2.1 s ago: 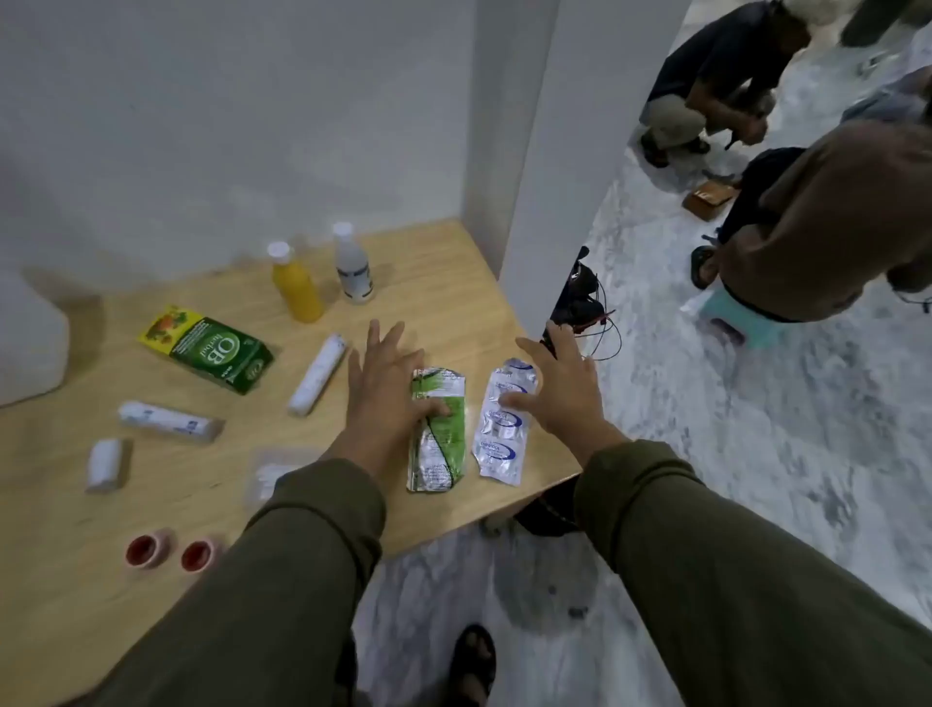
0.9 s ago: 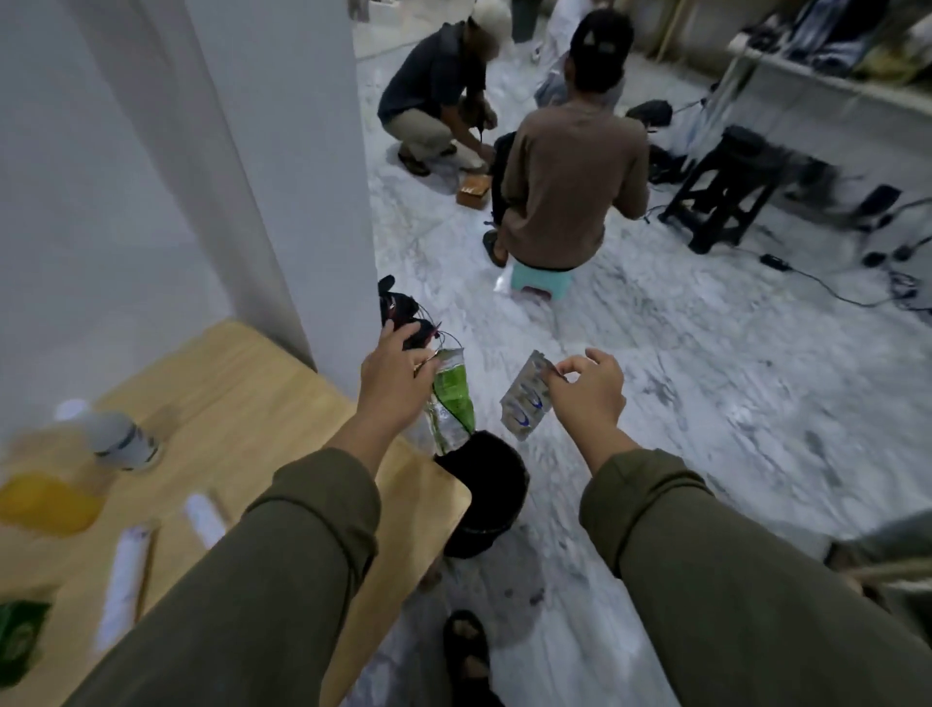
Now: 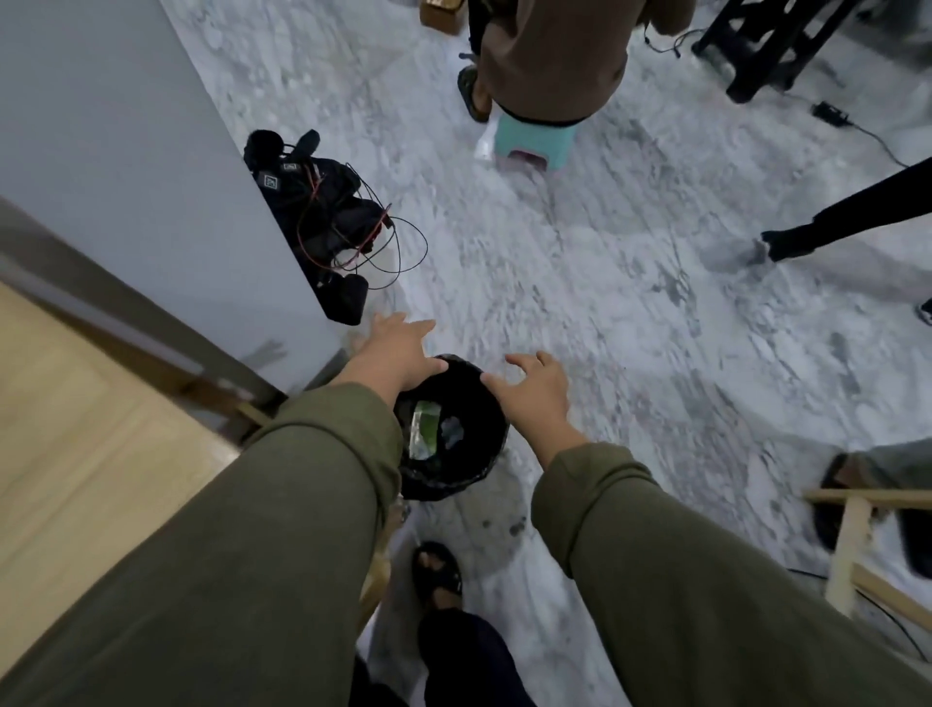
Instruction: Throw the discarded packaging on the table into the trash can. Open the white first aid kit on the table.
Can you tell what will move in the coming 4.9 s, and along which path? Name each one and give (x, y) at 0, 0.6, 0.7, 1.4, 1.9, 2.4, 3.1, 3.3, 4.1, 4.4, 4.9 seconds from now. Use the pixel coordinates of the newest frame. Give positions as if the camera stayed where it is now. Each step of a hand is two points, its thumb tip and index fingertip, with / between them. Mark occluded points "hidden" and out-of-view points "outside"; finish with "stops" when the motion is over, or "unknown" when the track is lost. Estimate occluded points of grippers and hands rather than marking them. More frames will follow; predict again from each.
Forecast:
left hand: (446, 360)/(430, 312) (281, 299)/(182, 131) (142, 331)/outside unknown
right hand: (484, 368)/(506, 353) (382, 252)/(451, 183) (282, 259)/(377, 158) unknown

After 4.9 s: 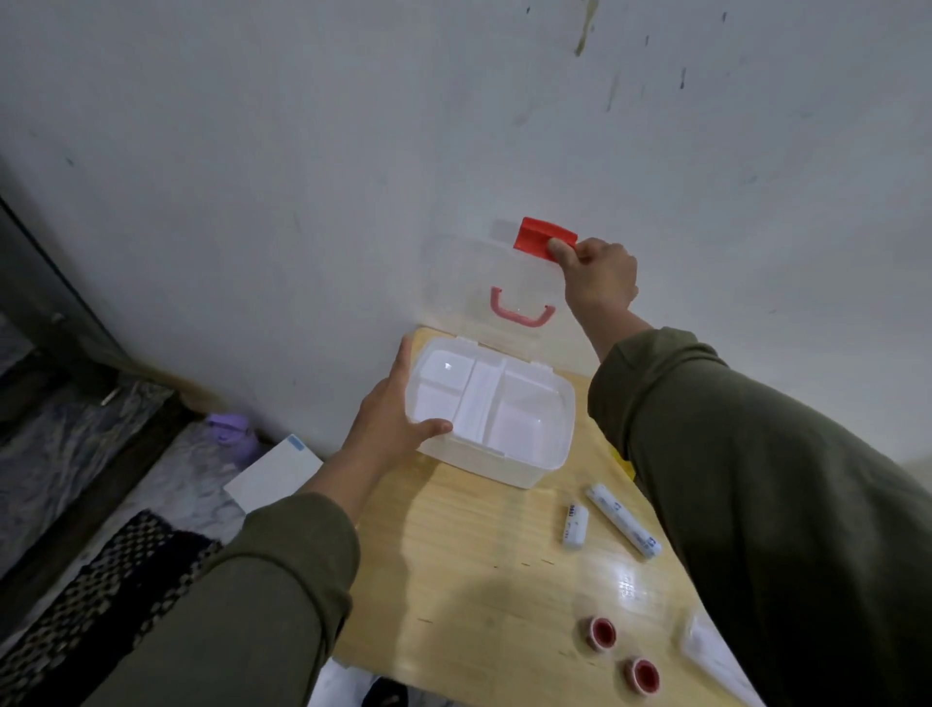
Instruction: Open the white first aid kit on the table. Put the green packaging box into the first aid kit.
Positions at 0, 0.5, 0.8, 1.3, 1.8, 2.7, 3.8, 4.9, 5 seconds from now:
green and yellow carton: (622, 462) (622, 462) (622, 462) (622, 462) (622, 462) (664, 465) (572, 393) (521, 392) (513, 390)
left hand: (452, 421)/(404, 332) (458, 414)/(410, 328) (459, 409)/(419, 327) (610, 444)/(588, 346) (670, 492)/(666, 406) (657, 474)/(652, 413) (507, 411)/(461, 339) (493, 425)/(439, 342) (492, 426)/(440, 341)
right hand: (550, 231)/(556, 258) (554, 251)/(580, 235) (562, 280)/(594, 237) (696, 408)/(739, 350) (695, 509)/(743, 460) (682, 503)/(722, 464) (584, 421)/(623, 339) (520, 408)/(546, 333) (511, 407)/(540, 334)

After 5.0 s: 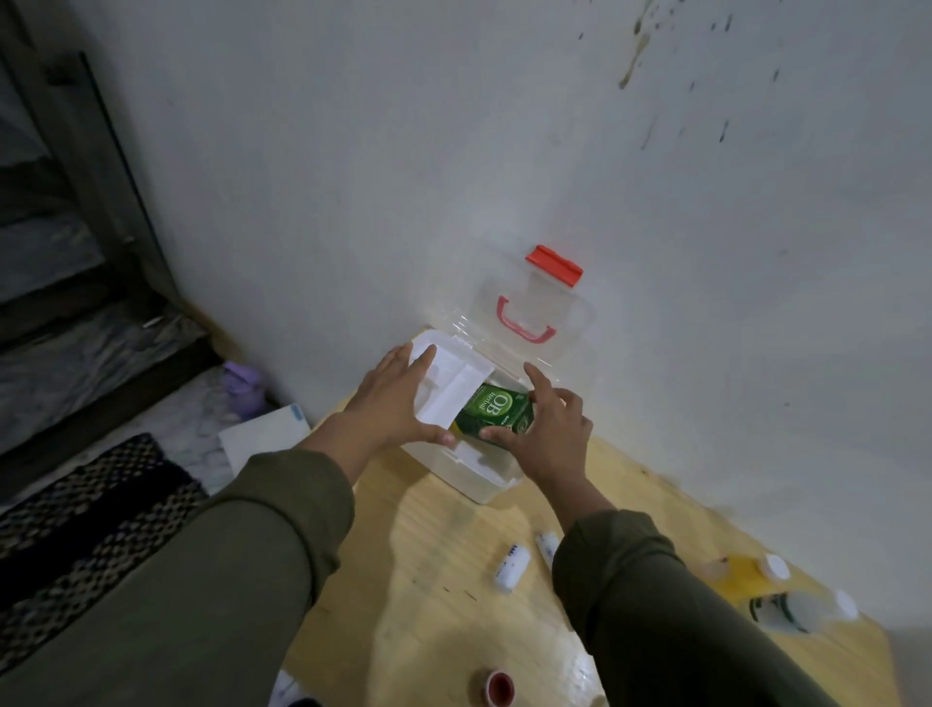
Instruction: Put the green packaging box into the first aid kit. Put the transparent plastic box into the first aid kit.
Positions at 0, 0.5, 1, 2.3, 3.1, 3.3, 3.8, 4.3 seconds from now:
green and yellow carton: (491, 410) (481, 406) (477, 428) (472, 420) stops
left hand: (453, 436)/(429, 339) (453, 438)/(429, 339) (451, 438)/(431, 340) (456, 434)/(433, 338) (578, 580)/(596, 475) (581, 666)/(605, 552) outside/(610, 661) outside/(604, 654)
right hand: (478, 423)/(530, 360) (462, 413)/(521, 344) (474, 398)/(517, 346) (490, 358)/(518, 349) (641, 587)/(695, 544) (631, 671)/(690, 626) outside outside

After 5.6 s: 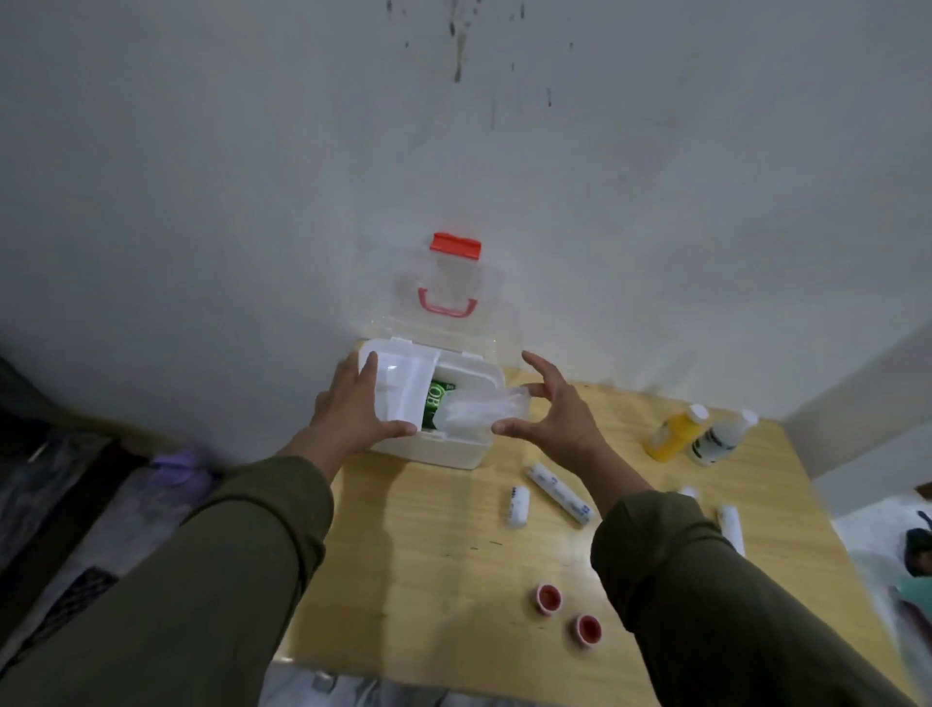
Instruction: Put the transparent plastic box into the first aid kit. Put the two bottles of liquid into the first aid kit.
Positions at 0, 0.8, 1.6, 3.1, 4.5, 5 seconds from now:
transparent plastic box: (482, 410) (459, 420) hidden (445, 427) hidden (439, 429)
left hand: (418, 426)/(369, 349) (420, 428)/(359, 349) (418, 428)/(362, 349) (419, 428)/(361, 350) (495, 385)/(472, 311) (683, 422)/(689, 371)
right hand: (487, 424)/(521, 354) (449, 431)/(465, 365) (438, 403)/(443, 370) (476, 354)/(459, 371) (517, 341)/(534, 325) (746, 422)/(767, 386)

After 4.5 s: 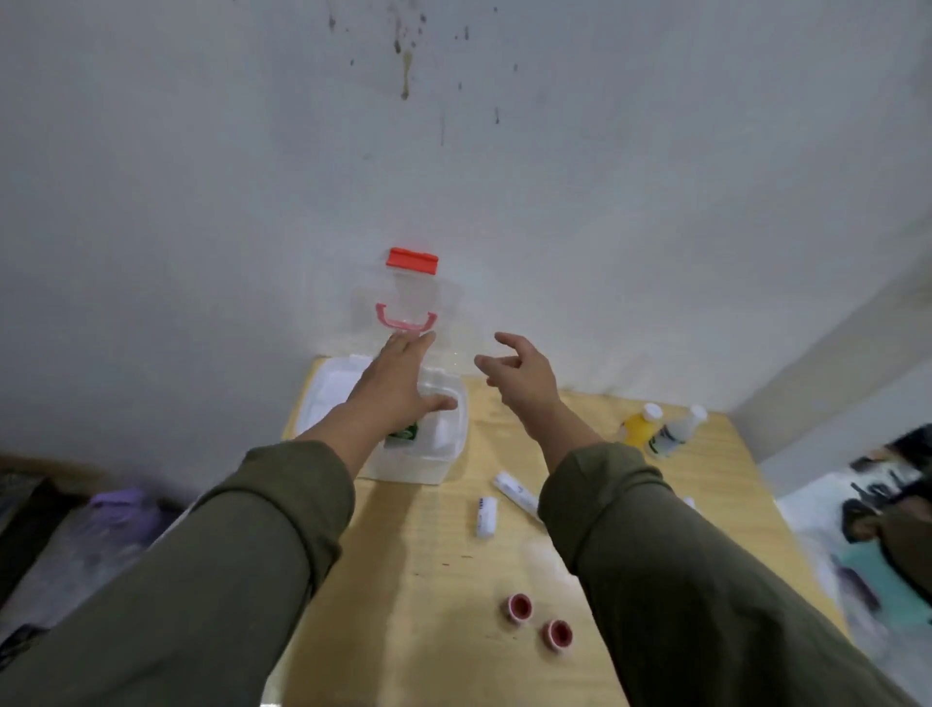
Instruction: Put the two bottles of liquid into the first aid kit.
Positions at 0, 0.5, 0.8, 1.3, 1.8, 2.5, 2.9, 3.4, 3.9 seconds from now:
yellow bottle with white cap: (639, 426) (639, 426) (639, 426) (639, 433) (636, 432) (547, 366) (457, 347) (431, 376) (433, 390)
clear labelled bottle with white cap: (676, 431) (676, 431) (676, 431) (679, 435) (676, 435) (590, 383) (486, 364) (452, 386) (446, 412)
left hand: (457, 399)/(430, 326) (639, 424)/(641, 374) (653, 429)/(657, 388) (653, 418)/(660, 401) (651, 415)/(659, 400) (561, 344)/(569, 326) (467, 323)/(477, 301) (440, 352)/(450, 337) (437, 366)/(449, 353)
right hand: (476, 354)/(493, 336) (695, 419)/(712, 384) (705, 436)/(718, 407) (690, 424)/(693, 405) (684, 420)/(686, 406) (603, 362)/(606, 345) (500, 341)/(507, 325) (460, 368)/(465, 352) (452, 392)/(458, 377)

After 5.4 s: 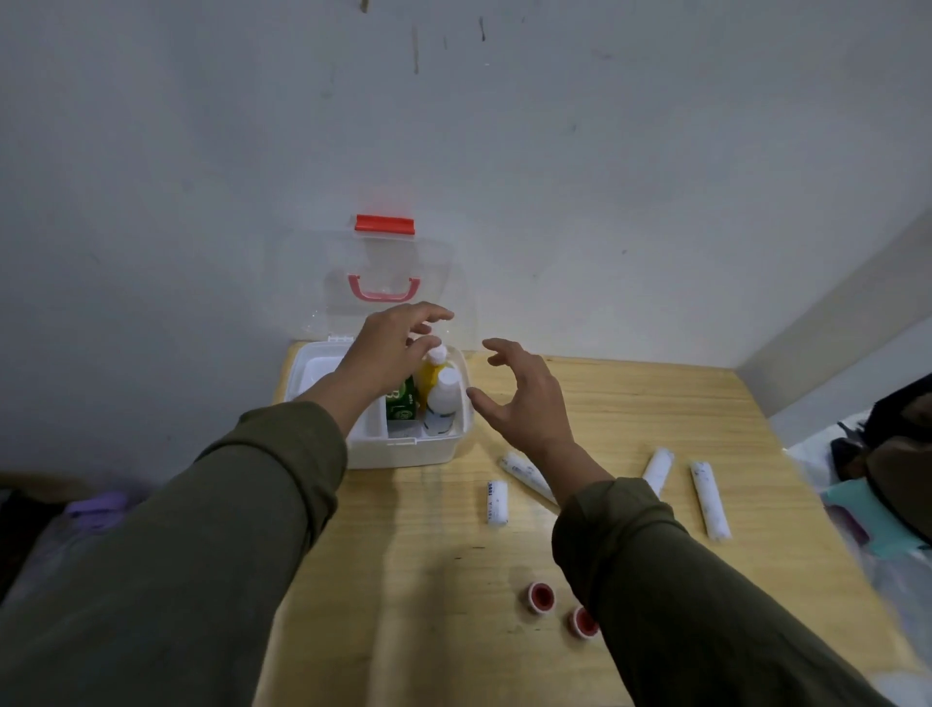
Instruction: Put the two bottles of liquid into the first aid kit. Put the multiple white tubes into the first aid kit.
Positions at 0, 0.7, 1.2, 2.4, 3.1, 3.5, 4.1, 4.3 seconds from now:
white tube-shaped roll: (655, 474) (655, 474) (645, 480) (513, 365) (426, 391) (438, 406) (438, 414) (435, 413)
white tube-shaped roll: (709, 500) (709, 500) (711, 501) (580, 388) (465, 388) (463, 398) (458, 407) (458, 414)
left hand: (436, 339)/(449, 311) (671, 450)/(665, 411) (669, 478)/(658, 433) (522, 360)/(523, 321) (430, 387)/(427, 355) (435, 411)/(445, 389) (432, 422)/(438, 406) (431, 424)/(439, 405)
right hand: (469, 390)/(485, 342) (702, 461)/(709, 424) (703, 485)/(706, 449) (581, 377)/(593, 341) (466, 385)/(478, 352) (467, 405)/(473, 375) (459, 416)/(461, 393) (461, 423)/(462, 407)

